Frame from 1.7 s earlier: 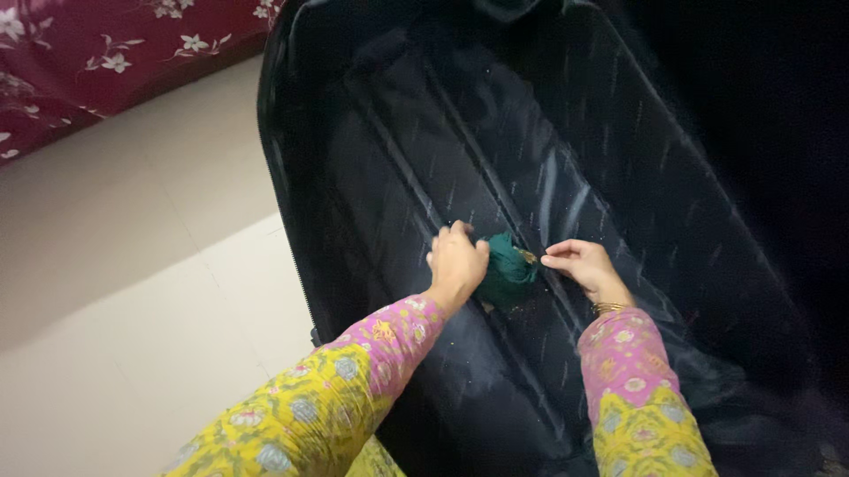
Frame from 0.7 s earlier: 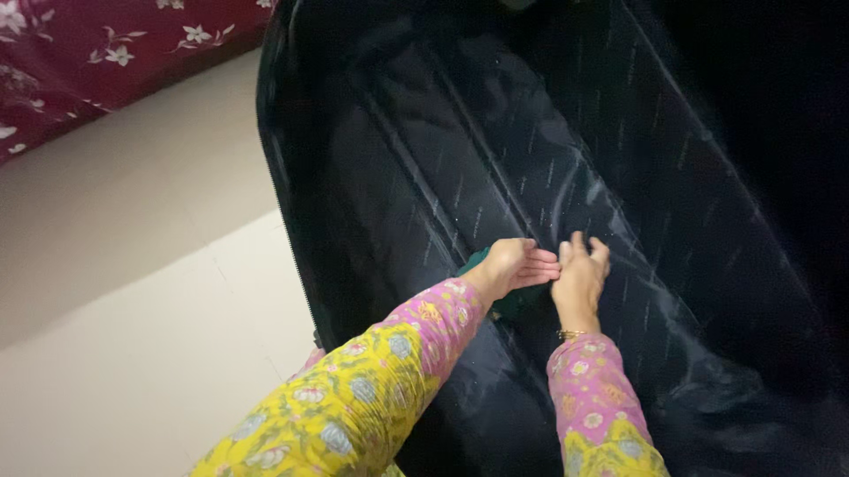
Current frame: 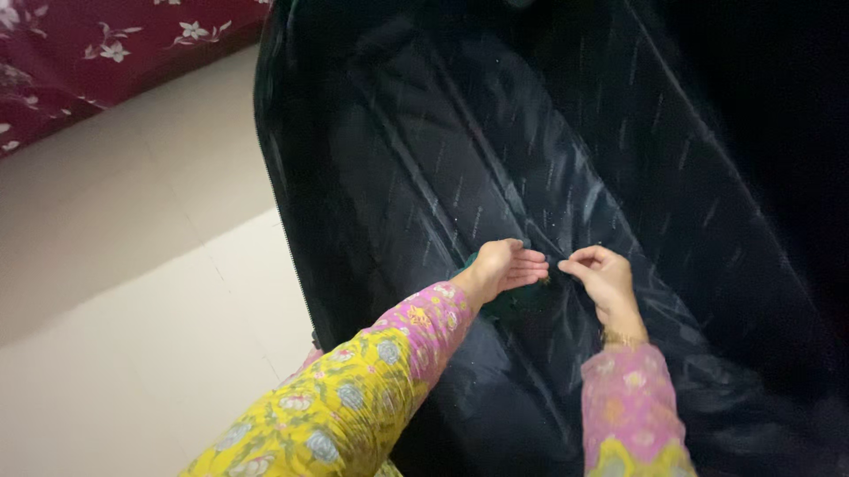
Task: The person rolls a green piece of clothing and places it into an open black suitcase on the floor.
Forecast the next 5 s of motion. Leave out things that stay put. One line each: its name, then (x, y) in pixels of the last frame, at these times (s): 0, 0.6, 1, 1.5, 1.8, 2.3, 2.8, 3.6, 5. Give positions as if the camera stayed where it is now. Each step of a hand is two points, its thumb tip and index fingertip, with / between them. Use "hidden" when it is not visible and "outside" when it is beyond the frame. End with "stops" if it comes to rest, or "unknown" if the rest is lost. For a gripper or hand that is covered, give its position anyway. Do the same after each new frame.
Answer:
dark green scarf with gold fringe: (513, 294) (513, 294) (513, 294) (513, 294) (513, 294) (513, 294) (529, 297) (498, 215) (498, 215)
left hand: (517, 243)/(542, 259) (520, 244)/(544, 262) (520, 244)/(545, 262) (520, 243)/(538, 258) (522, 243)/(546, 259) (520, 243)/(544, 259) (516, 242)/(522, 258) (515, 211)/(524, 227) (497, 270)/(510, 287)
right hand: (561, 264)/(568, 257) (627, 268)/(635, 257) (585, 249)/(587, 239) (563, 254)/(569, 251) (617, 241)/(629, 235) (567, 261)/(572, 256) (544, 285)/(552, 269) (570, 295)/(565, 282) (517, 328)/(523, 321)

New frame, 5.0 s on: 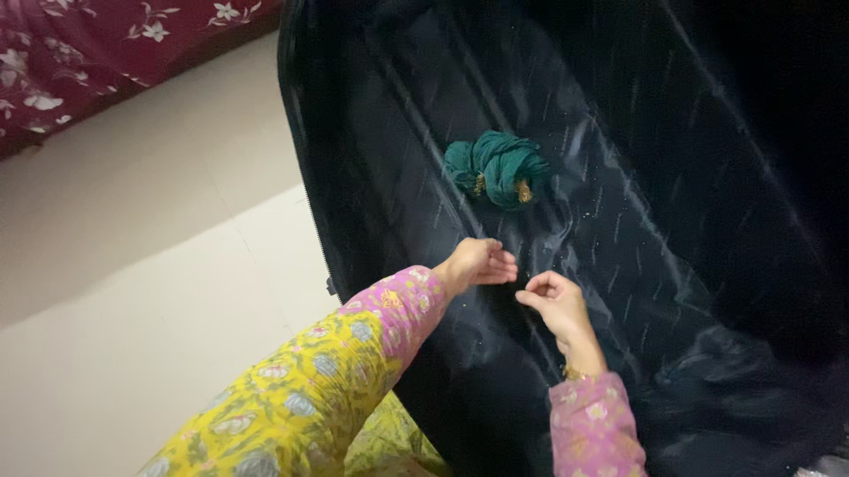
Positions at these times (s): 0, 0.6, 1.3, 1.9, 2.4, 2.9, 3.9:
dark green scarf with gold fringe: (497, 170) (497, 170) (497, 170) (497, 170) (497, 170) (497, 170) (535, 177)
left hand: (497, 244)/(510, 260) (482, 299)/(495, 318) (486, 297)/(502, 318) (483, 294)/(500, 315) (492, 273)/(512, 295) (471, 272)/(489, 293) (466, 267)/(483, 287)
right hand: (517, 299)/(523, 292) (520, 280)/(541, 273) (529, 304)/(530, 302) (554, 212)/(557, 204) (538, 242)/(552, 227) (511, 257)/(528, 243) (529, 213)/(544, 197)

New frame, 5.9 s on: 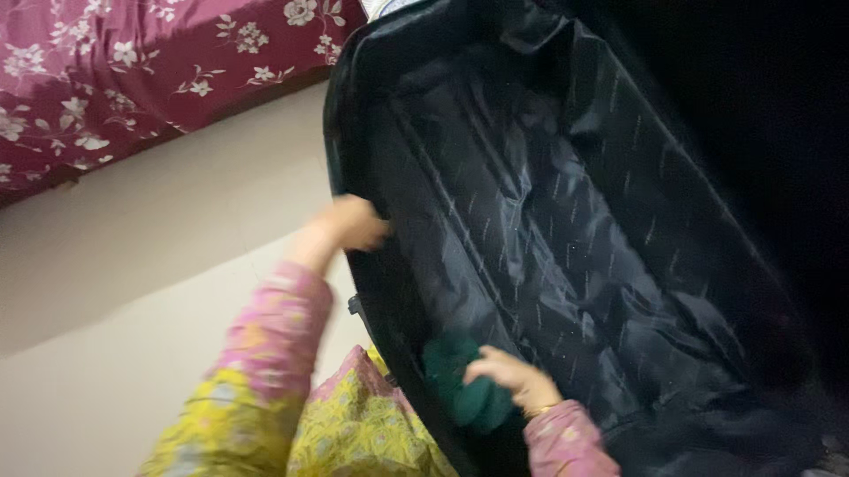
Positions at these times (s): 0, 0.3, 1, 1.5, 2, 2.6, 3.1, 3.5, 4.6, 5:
dark green scarf with gold fringe: (464, 384) (467, 256) (453, 251) (485, 324) (518, 401) (545, 363) (543, 370) (576, 226) (584, 382) (537, 396)
left hand: (388, 226)/(372, 232) (425, 192)/(440, 180) (511, 260)/(516, 258) (523, 287)/(523, 282) (529, 319)/(530, 312) (533, 347)/(532, 342) (550, 332)/(547, 325) (553, 321)/(551, 314) (566, 322)/(564, 317) (551, 324)/(549, 317)
right hand: (469, 367)/(465, 360) (462, 274)/(478, 260) (455, 287)/(469, 273) (484, 313)/(492, 293) (513, 395)/(519, 378) (551, 363)/(557, 351) (555, 362)/(561, 332) (575, 249)/(579, 213) (598, 400)/(594, 368) (545, 409)/(551, 380)

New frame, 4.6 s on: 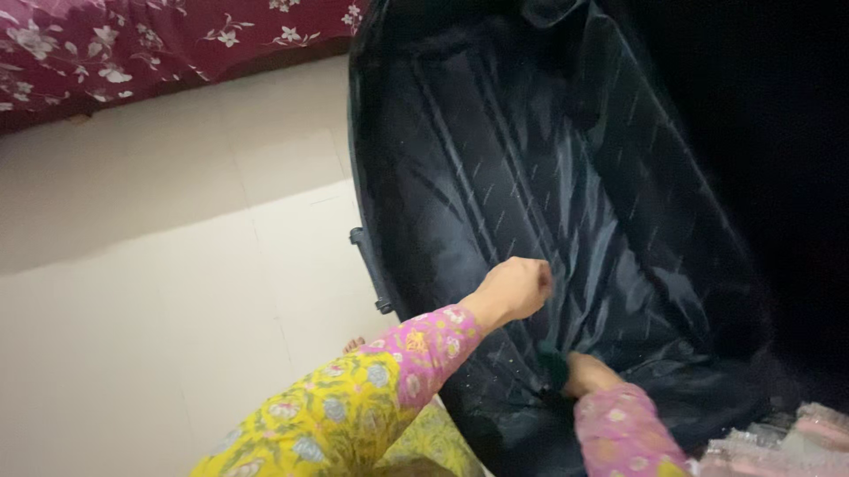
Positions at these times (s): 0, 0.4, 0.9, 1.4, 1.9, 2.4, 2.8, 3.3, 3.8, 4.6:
dark green scarf with gold fringe: (554, 371) (507, 375) (455, 160) (422, 95) (419, 145) (417, 197) (473, 329) (488, 387) (508, 418) (490, 395)
left hand: (543, 287)/(541, 283) (529, 286)/(528, 281) (473, 188)/(473, 182) (446, 120)/(447, 115) (482, 166)/(486, 161) (477, 189)/(479, 182) (494, 242)/(496, 239) (499, 274)/(498, 269) (502, 281)/(501, 274) (512, 277)/(509, 272)
right hand: (565, 387)/(565, 357) (514, 385)/(522, 361) (457, 181)/(479, 153) (415, 156)/(418, 123) (419, 229)/(410, 208) (423, 236)/(417, 206) (462, 352)/(444, 329) (507, 403)/(502, 372) (514, 398)/(511, 372) (488, 395)/(485, 378)

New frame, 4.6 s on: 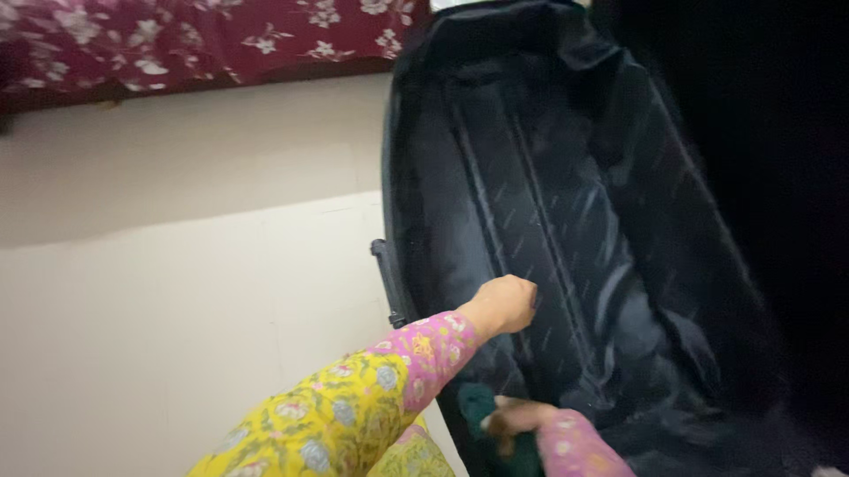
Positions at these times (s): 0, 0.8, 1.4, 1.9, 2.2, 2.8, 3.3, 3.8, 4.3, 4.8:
dark green scarf with gold fringe: (491, 424) (502, 432) (524, 387) (378, 467) outside outside outside outside outside outside
left hand: (528, 308)/(524, 302) (530, 304)/(529, 298) (559, 299)/(555, 290) (573, 320)/(564, 298) outside/(563, 432) outside outside outside outside outside
right hand: (490, 424)/(486, 408) (502, 436)/(501, 419) (533, 382)/(530, 359) outside/(425, 439) outside outside outside outside outside outside

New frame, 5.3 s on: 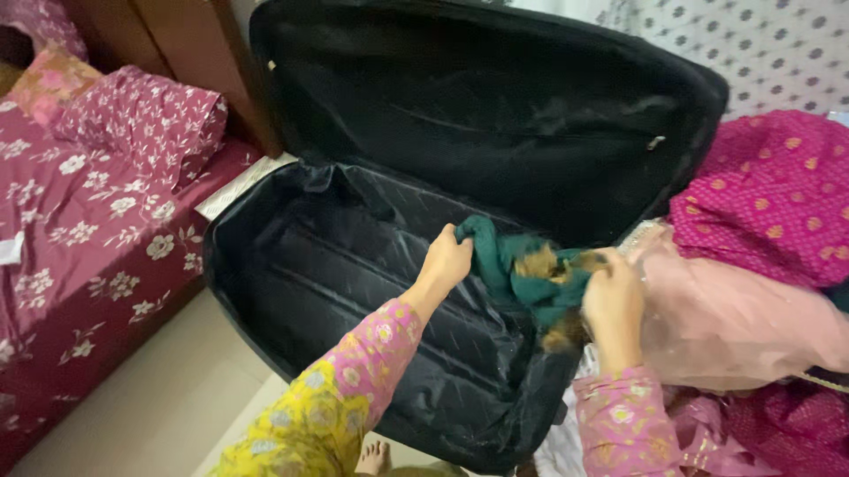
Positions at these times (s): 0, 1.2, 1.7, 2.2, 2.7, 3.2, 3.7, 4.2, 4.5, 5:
dark green scarf with gold fringe: (528, 276) (491, 220) (490, 221) (531, 297) (500, 281) (515, 268) (550, 261) (529, 292) (549, 263) (626, 233)
left hand: (471, 237)/(461, 231) (402, 189)/(408, 186) (447, 203)/(453, 212) (471, 294)/(477, 235) (474, 240)/(466, 257) (499, 270)/(496, 266) (500, 294)/(499, 304) (514, 256)/(503, 276) (499, 303)/(498, 295) (549, 258)/(546, 289)
right hand: (602, 271)/(593, 255) (582, 239)/(577, 228) (540, 260)/(540, 249) (555, 289)/(553, 268) (541, 324)/(536, 318) (543, 286)/(536, 262) (549, 251)/(559, 241) (605, 268)/(532, 257) (566, 259)/(560, 262) (785, 282)/(649, 210)

